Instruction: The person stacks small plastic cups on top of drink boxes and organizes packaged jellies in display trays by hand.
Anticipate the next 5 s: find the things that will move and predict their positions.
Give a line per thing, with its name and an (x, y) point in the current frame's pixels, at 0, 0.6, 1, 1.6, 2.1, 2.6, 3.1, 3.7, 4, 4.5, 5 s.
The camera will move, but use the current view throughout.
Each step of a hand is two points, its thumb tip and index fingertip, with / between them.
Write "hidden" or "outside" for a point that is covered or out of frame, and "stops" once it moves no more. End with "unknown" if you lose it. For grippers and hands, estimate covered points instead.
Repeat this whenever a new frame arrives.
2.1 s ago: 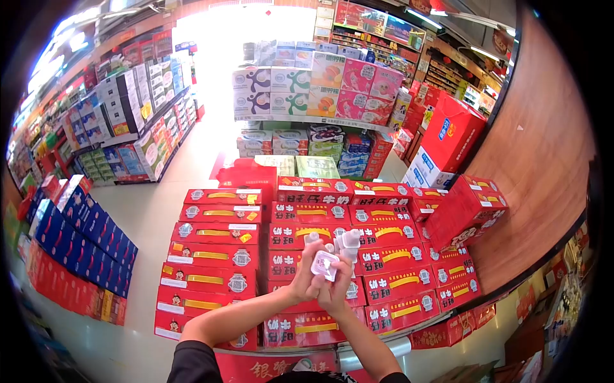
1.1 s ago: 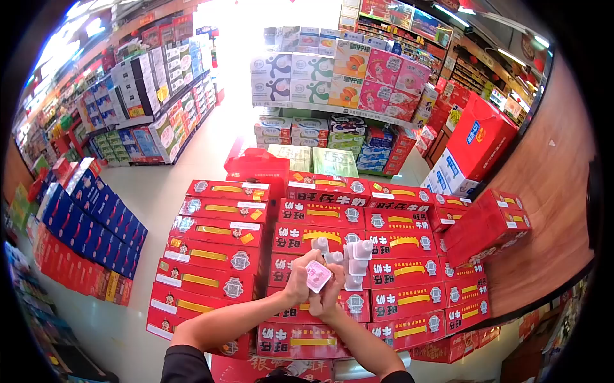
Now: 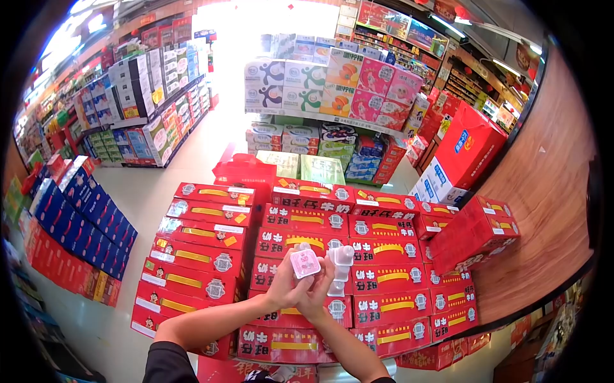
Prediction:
stack of purple-lidded jelly cups: (305, 263) (307, 262) (310, 267) (310, 266) (307, 266) (308, 272) (312, 280) (327, 382) outside outside outside
left hand: (308, 279)/(309, 256) (310, 274)/(307, 251) (314, 278)/(311, 256) (313, 275)/(311, 261) (313, 277)/(310, 260) (317, 281)/(310, 263) (321, 293)/(317, 273) outside/(331, 374) outside/(320, 380) outside/(323, 381) outside
right hand: (293, 278)/(325, 258) (294, 276)/(323, 255) (295, 273)/(323, 259) (296, 272)/(319, 255) (295, 272)/(317, 254) (298, 275)/(318, 258) (302, 285)/(322, 270) (311, 381)/(338, 370) outside/(331, 380) outside outside

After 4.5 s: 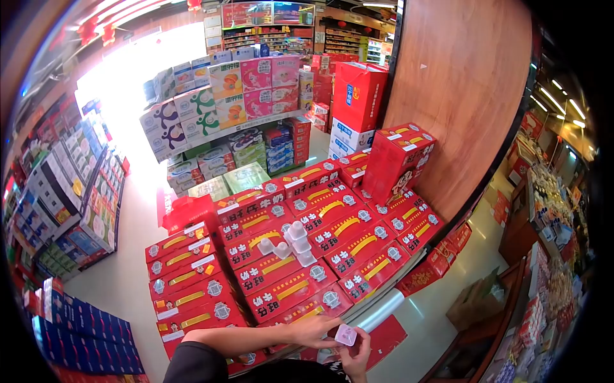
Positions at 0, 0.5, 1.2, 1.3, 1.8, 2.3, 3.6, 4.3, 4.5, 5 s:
stack of purple-lidded jelly cups: (345, 335) (347, 357) outside outside outside outside outside outside outside hidden
left hand: (336, 344)/(344, 328) (336, 365)/(343, 349) outside outside outside outside outside outside outside unknown
right hand: (339, 346)/(354, 329) (337, 364)/(354, 354) outside outside outside outside outside outside outside unknown

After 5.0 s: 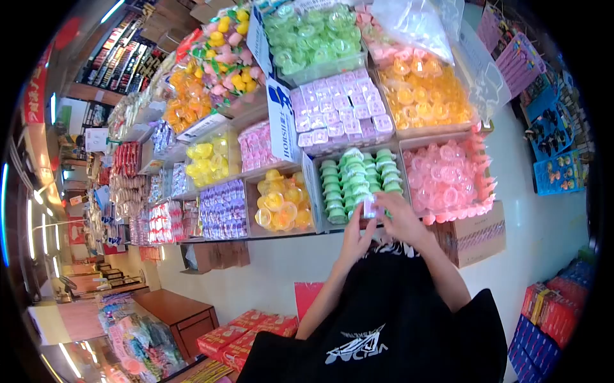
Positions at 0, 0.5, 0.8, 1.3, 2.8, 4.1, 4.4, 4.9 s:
stack of purple-lidded jelly cups: (368, 207) (374, 124) (368, 126) (367, 128) (364, 121) hidden hidden hidden
left hand: (373, 221)/(364, 201) (363, 147)/(357, 130) (362, 146)/(356, 128) (369, 148)/(358, 127) (372, 150)/(359, 127) (342, 110)/(328, 98) (342, 112)/(328, 98) unknown
right hand: (379, 216)/(377, 206) (380, 134)/(376, 120) (376, 135)/(369, 124) (375, 138)/(369, 129) (373, 132)/(370, 129) (346, 107)/(341, 89) stops

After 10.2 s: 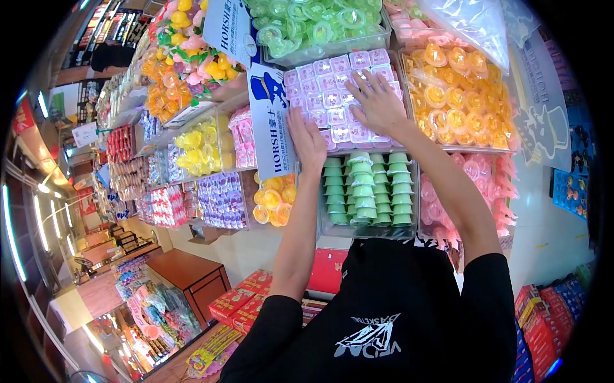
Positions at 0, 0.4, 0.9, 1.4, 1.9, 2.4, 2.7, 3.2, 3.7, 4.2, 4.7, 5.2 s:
left hand: (312, 122)/(296, 108) (310, 154)/(288, 138) (312, 151)/(296, 134) (314, 149)/(301, 137) (315, 149)/(303, 138) (314, 146)/(302, 129) (313, 147)/(301, 127) (313, 148)/(305, 127) (312, 149)/(305, 128) (315, 152)/(306, 129) (340, 181)/(319, 158) (355, 245)/(338, 229)

